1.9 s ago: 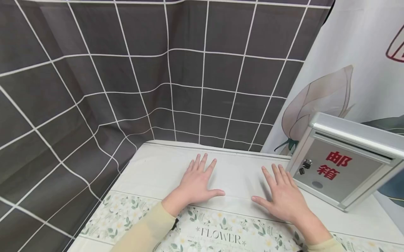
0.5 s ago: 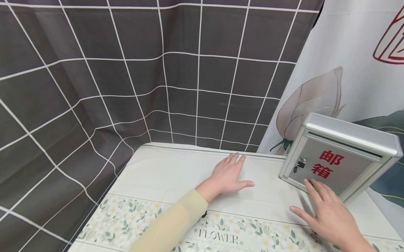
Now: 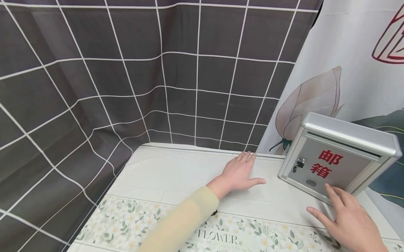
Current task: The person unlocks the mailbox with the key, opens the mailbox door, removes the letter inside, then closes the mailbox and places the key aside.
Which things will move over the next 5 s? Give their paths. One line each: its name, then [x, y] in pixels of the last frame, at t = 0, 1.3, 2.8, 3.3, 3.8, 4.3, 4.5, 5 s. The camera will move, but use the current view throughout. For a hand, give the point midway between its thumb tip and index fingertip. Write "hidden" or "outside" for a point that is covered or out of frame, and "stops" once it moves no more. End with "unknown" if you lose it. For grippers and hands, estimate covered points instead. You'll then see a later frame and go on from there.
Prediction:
silver metal mailbox: [335, 161] [335, 161] [334, 160] [334, 160] [326, 159] [310, 158] [299, 156] [273, 151]
left hand: [263, 166] [280, 156] [293, 154] [295, 154] [287, 155] [272, 156] [263, 155] [240, 154]
right hand: [323, 198] [364, 193] [363, 196] [364, 196] [355, 196] [335, 188] [325, 185] [299, 177]

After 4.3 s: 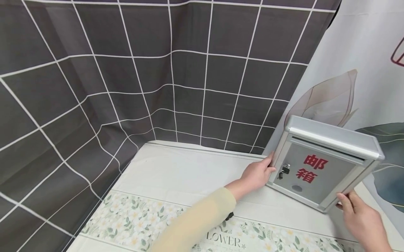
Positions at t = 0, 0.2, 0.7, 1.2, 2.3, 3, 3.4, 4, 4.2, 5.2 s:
silver metal mailbox: [319, 163] [308, 161] [281, 155] [261, 153] [243, 156] stops
bunch of black-headed keys: [285, 171] [285, 171] [285, 171] [285, 171] [285, 171] [285, 171] [285, 171] [285, 171] [285, 171] [220, 171]
left hand: [279, 160] [270, 158] [246, 156] [229, 158] [213, 161] stops
right hand: [344, 196] [333, 192] [306, 182] [288, 175] [271, 174] [267, 177] [267, 185] [240, 185] [232, 181] [223, 176]

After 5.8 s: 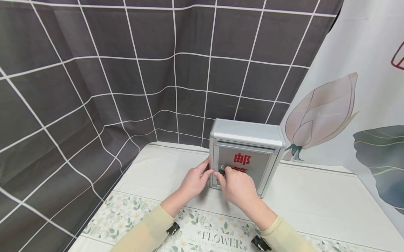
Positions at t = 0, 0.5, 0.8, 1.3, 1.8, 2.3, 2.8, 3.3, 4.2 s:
bunch of black-headed keys: [222, 172] [222, 172] [222, 172] [222, 172] [222, 172] [221, 172] [218, 174] [218, 175] [219, 184]

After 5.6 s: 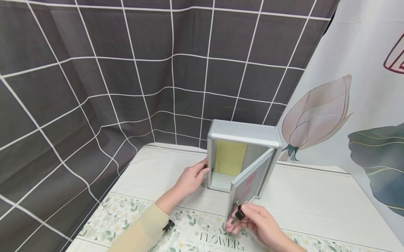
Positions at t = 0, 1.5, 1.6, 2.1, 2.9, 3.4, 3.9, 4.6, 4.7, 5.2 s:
bunch of black-headed keys: [240, 213] [280, 230] stops
yellow envelope: [230, 157] [230, 157] [230, 157] [230, 157] [230, 157] [230, 157] [230, 157] [237, 159] [238, 159] [244, 161]
left hand: [211, 163] [211, 162] [211, 162] [208, 158] [228, 169] [234, 165] [231, 161] [230, 158] [230, 158] [234, 160]
right hand: [240, 215] [278, 228] stops

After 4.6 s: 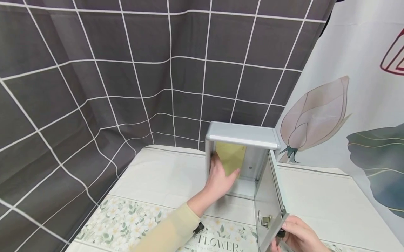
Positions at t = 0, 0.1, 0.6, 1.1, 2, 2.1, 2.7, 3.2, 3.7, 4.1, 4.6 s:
yellow envelope: [230, 159] [232, 159] [239, 161] [245, 163] [246, 165] [246, 167] [242, 171] [233, 175] [220, 177] [208, 173] [194, 171]
left hand: [229, 160] [228, 160] [232, 162] [239, 166] [242, 169] [242, 170] [237, 175] [228, 180] [215, 179] [203, 177] [190, 175]

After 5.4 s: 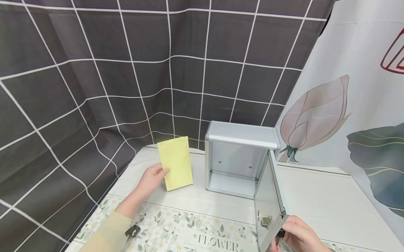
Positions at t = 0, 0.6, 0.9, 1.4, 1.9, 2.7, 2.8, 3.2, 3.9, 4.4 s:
yellow envelope: [175, 163] [169, 162] [168, 165] [167, 170] stops
left hand: [172, 168] [166, 167] [163, 168] [161, 172] [156, 174] [171, 165] [175, 165] [192, 166] [207, 163] [209, 165]

